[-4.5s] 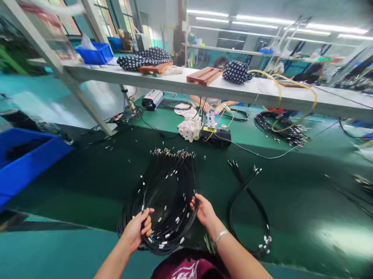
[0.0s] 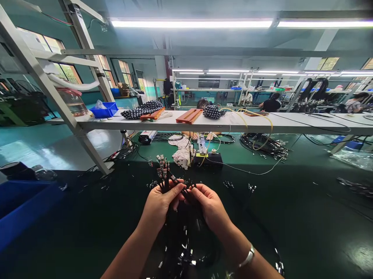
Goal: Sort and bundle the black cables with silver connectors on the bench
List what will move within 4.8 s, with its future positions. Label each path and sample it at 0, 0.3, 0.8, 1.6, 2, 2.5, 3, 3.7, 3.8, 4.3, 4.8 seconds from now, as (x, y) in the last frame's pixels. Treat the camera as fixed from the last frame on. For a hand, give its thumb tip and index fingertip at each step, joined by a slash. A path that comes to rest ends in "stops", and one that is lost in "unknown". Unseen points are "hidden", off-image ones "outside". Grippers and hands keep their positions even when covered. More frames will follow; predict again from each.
bunch of black cables with silver connectors: (182, 219) (182, 219) (181, 221) (182, 220) (191, 206) (207, 206) (206, 208) (199, 213) stops
left hand: (183, 184)/(184, 183) (181, 186)/(180, 182) (181, 187)/(181, 184) (184, 185)/(184, 180) (198, 181)/(199, 185) (214, 182)/(210, 185) (212, 184)/(208, 187) (208, 186)/(207, 187) (210, 188)/(207, 191) (210, 187)/(205, 191) (209, 187)/(208, 187)
right hand: (194, 189)/(190, 190) (195, 187)/(193, 188) (196, 187)/(193, 188) (193, 191)/(190, 191) (203, 196)/(196, 195) (218, 172)/(212, 168) (218, 173)/(212, 164) (214, 176)/(208, 172) (211, 176)/(206, 173) (213, 176)/(209, 181) (212, 191)/(207, 190)

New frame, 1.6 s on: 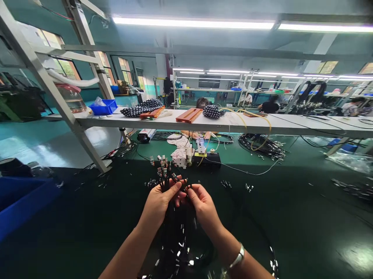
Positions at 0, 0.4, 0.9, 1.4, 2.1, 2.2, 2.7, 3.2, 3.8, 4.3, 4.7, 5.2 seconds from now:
bunch of black cables with silver connectors: (180, 217) (189, 203) (204, 204) (204, 206) (197, 210) (197, 210) (201, 210) (198, 212) (196, 213) (197, 214) (197, 213) (196, 211)
left hand: (182, 183)/(183, 178) (196, 179)/(197, 183) (211, 181)/(208, 183) (210, 182)/(206, 185) (206, 184)/(205, 185) (208, 186)/(204, 189) (208, 185)/(203, 189) (207, 186)/(206, 185) (201, 180)/(200, 179) stops
right hand: (191, 189)/(188, 189) (201, 194)/(194, 193) (216, 171)/(210, 167) (216, 172)/(210, 163) (212, 174)/(206, 171) (209, 175)/(204, 171) (211, 175)/(207, 179) (210, 190)/(205, 188) (211, 193)/(214, 197) (210, 198)/(212, 202) (210, 197)/(211, 201) (209, 194)/(208, 193)

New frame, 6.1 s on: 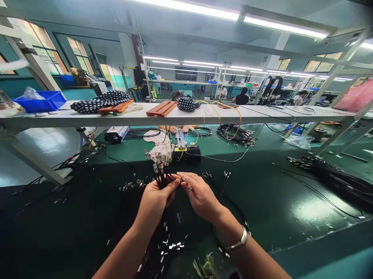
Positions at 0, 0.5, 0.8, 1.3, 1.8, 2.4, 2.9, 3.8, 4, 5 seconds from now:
bunch of black cables with silver connectors: (175, 211) (173, 212) (176, 209) (183, 211) (180, 213) (176, 215) (179, 217) (191, 213) (192, 213) (188, 191)
left hand: (181, 180)/(179, 181) (178, 180)/(178, 179) (180, 179)/(178, 176) (187, 184)/(183, 179) (183, 183)/(181, 180) (184, 185)/(181, 184) (188, 187)/(185, 186) (197, 190)/(190, 188) (199, 192)/(193, 190) unknown
right hand: (183, 184)/(175, 174) (182, 185)/(176, 186) (187, 177)/(184, 179) (183, 180)/(185, 182) (184, 186)/(182, 186) (185, 194)/(181, 185) (187, 191)/(188, 198) (196, 172)/(191, 171) (194, 172)/(190, 173) unknown

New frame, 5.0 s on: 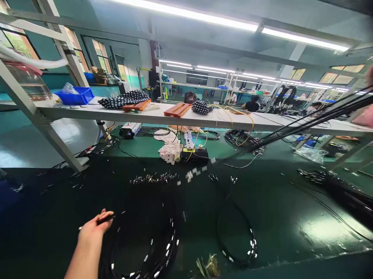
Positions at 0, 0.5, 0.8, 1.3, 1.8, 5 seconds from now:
bunch of black cables with silver connectors: (199, 187) (197, 181) (177, 205) (235, 188) (280, 211) (227, 199)

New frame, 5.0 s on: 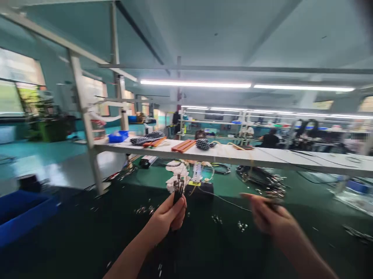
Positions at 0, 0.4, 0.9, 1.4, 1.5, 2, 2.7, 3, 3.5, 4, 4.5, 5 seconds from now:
bunch of black cables with silver connectors: (192, 232) (238, 239) (248, 273) (236, 259) (232, 260) outside (243, 277) outside (244, 276) (241, 278) outside outside
left hand: (183, 201)/(184, 210) (235, 216)/(237, 212) (252, 254)/(248, 239) (234, 211)/(235, 218) (232, 212)/(233, 219) (220, 210)/(220, 213) (247, 238)/(246, 235) (244, 240)/(245, 232) (240, 247)/(233, 234) (229, 256)/(228, 251) (227, 265)/(229, 256) (233, 278)/(232, 267)
right hand: (247, 199)/(239, 195) (230, 208)/(226, 205) (232, 191)/(235, 194) (256, 241)/(242, 224) (256, 265)/(242, 247) outside (258, 267)/(253, 262) (259, 277)/(254, 263) (260, 276)/(255, 264) (259, 276)/(255, 264) outside/(254, 270) outside/(258, 278)

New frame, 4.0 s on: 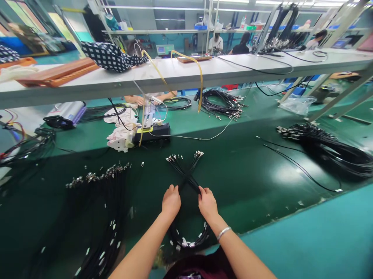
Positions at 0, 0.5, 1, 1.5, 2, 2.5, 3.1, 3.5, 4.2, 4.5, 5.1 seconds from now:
left hand: (176, 193)/(177, 188) (176, 198)/(179, 190) (182, 204)/(182, 196) outside outside outside outside outside outside outside outside
right hand: (201, 195)/(200, 187) (202, 197)/(200, 190) (201, 201)/(202, 193) (138, 255)/(140, 253) outside outside outside outside outside outside outside

